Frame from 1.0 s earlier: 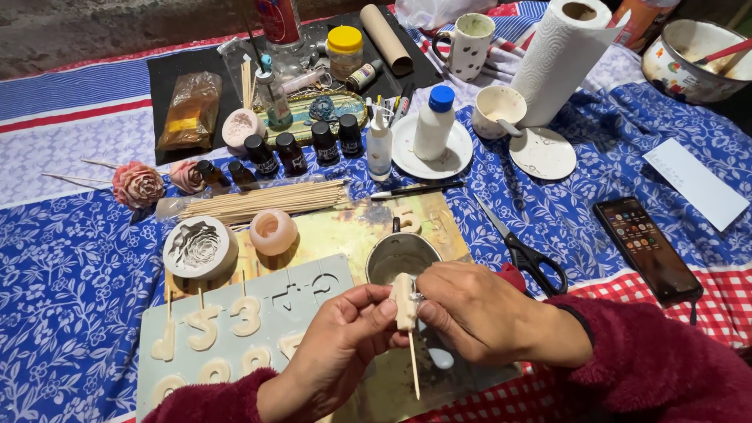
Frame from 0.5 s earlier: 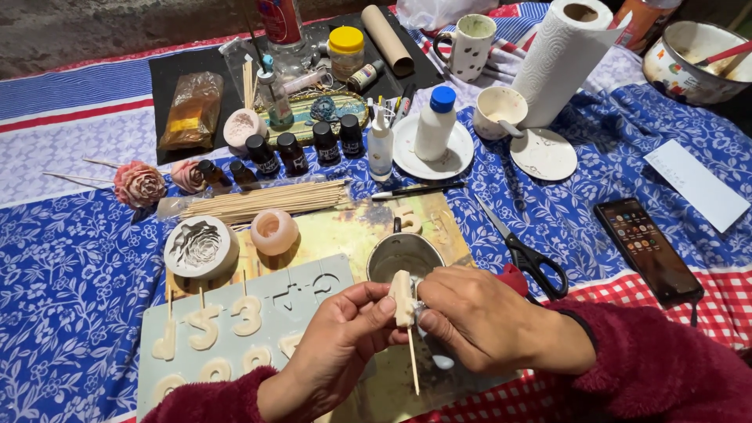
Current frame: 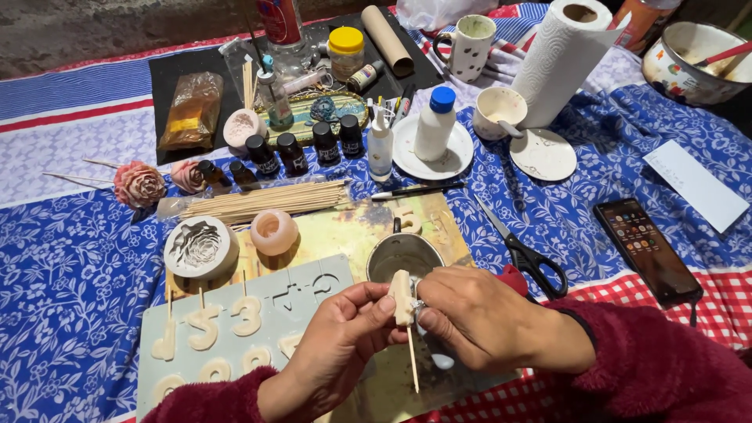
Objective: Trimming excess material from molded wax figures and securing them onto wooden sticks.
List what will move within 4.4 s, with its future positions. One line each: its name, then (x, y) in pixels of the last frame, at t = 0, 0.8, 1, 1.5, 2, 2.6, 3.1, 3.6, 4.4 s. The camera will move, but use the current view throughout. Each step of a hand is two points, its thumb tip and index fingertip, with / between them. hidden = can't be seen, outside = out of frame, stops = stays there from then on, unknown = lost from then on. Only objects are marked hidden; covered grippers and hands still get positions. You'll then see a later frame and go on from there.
cream wax number figure on a wooden stick: (402, 298) (401, 297) (402, 298) (403, 298) (396, 289) (385, 277) (386, 281) (383, 279) (372, 268)
small metal trimming tool: (418, 305) (418, 308) (419, 304) (419, 303) (421, 288) (436, 279) (430, 285) (433, 284) (424, 261)
left hand: (387, 298)/(398, 293) (386, 296)/(397, 290) (387, 297)/(398, 292) (387, 298)/(398, 293) (384, 291)/(396, 281) (381, 284)/(383, 263) (384, 286)/(386, 265) (386, 287)/(384, 268) (373, 273)/(369, 257)
right hand: (419, 318)/(431, 311) (418, 322)/(432, 314) (418, 319)/(431, 311) (418, 317)/(432, 311) (424, 295)/(442, 299) (416, 291)/(413, 278) (413, 301)/(410, 280) (414, 302)/(418, 279) (427, 265)/(450, 262)

